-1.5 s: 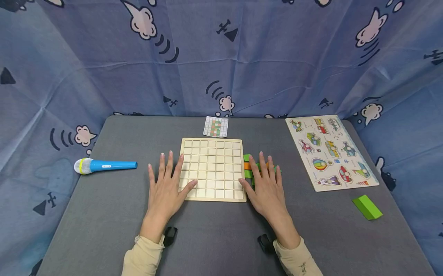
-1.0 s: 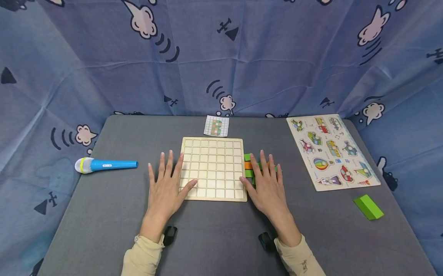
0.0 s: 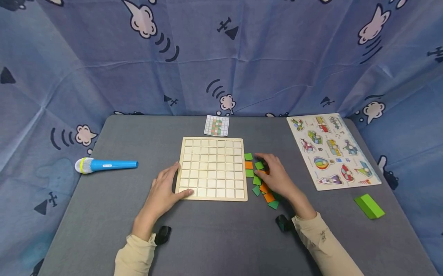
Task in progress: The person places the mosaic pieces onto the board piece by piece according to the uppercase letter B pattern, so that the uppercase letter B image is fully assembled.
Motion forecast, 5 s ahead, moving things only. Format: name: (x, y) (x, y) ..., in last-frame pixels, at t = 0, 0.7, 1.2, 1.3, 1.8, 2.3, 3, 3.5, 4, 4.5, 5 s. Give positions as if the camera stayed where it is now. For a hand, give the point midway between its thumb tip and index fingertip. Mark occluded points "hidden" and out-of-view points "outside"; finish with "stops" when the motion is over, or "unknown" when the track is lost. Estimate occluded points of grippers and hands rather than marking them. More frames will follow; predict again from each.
light green square tile: (259, 166) (258, 165) (257, 163) (255, 162) (241, 158) (225, 155) (214, 150) stops
right hand: (263, 162) (263, 163) (261, 165) (259, 164) (244, 158) (232, 152) (222, 148) (220, 148) (222, 148) (242, 153) (272, 161)

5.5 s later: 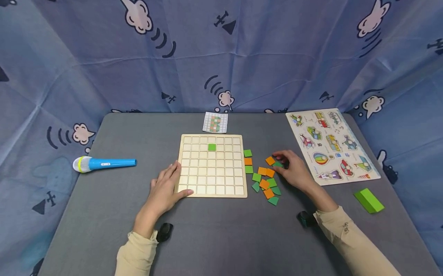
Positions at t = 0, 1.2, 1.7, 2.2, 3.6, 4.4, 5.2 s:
dark green quarter-circle tile: (278, 164) (265, 157) (242, 150) (228, 148) (219, 147) stops
right hand: (280, 161) (268, 157) (249, 150) (235, 148) (227, 147) (240, 151) (256, 156)

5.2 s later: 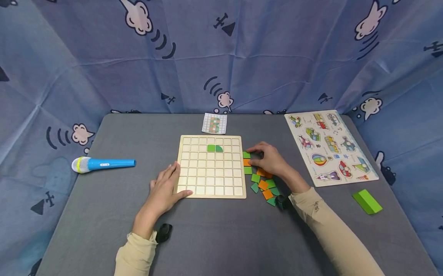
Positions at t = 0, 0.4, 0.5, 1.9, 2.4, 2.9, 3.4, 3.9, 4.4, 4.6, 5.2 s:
orange square tile: (246, 163) (247, 162) (248, 162) (208, 148) (202, 149) stops
right hand: (255, 157) (255, 159) (255, 159) (216, 147) (211, 147) (211, 146) (211, 145) (213, 146) (238, 151) (247, 153) (253, 156)

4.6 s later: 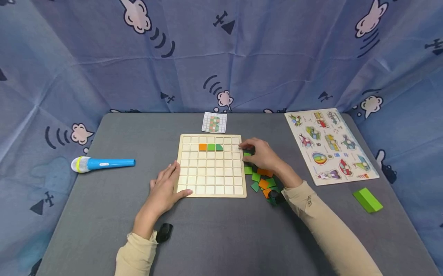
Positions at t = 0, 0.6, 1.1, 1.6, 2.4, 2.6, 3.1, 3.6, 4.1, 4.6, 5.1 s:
light green square tile: (246, 155) (248, 156) (237, 153) (217, 152) (203, 155) stops
right hand: (248, 152) (253, 155) (243, 154) (223, 152) (208, 156) (208, 155) (209, 155) (226, 157) (249, 161) (270, 159) (276, 159)

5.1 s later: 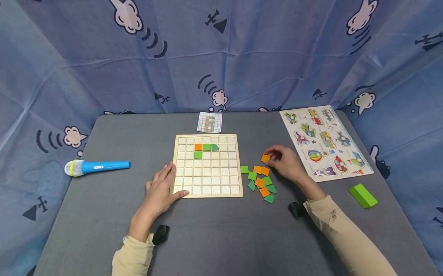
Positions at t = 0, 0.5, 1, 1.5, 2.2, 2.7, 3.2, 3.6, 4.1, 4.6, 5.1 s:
orange square tile: (265, 158) (249, 155) (228, 154) (218, 153) (215, 155) stops
right hand: (272, 158) (256, 154) (237, 152) (227, 152) (224, 153) (231, 150) (251, 156) (259, 173) (256, 182) stops

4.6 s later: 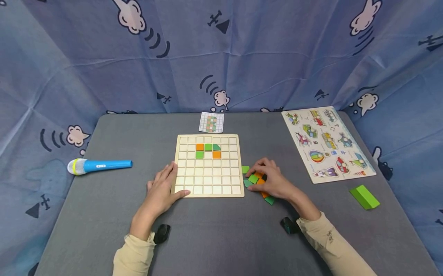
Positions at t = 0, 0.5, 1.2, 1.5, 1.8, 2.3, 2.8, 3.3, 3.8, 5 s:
dark green quarter-circle tile: (248, 183) (248, 184) (231, 168) (225, 163) (220, 162) (216, 162) stops
right hand: (254, 183) (255, 184) (238, 166) (233, 162) (228, 160) (225, 160) (227, 160) (237, 167) (257, 172) (257, 179)

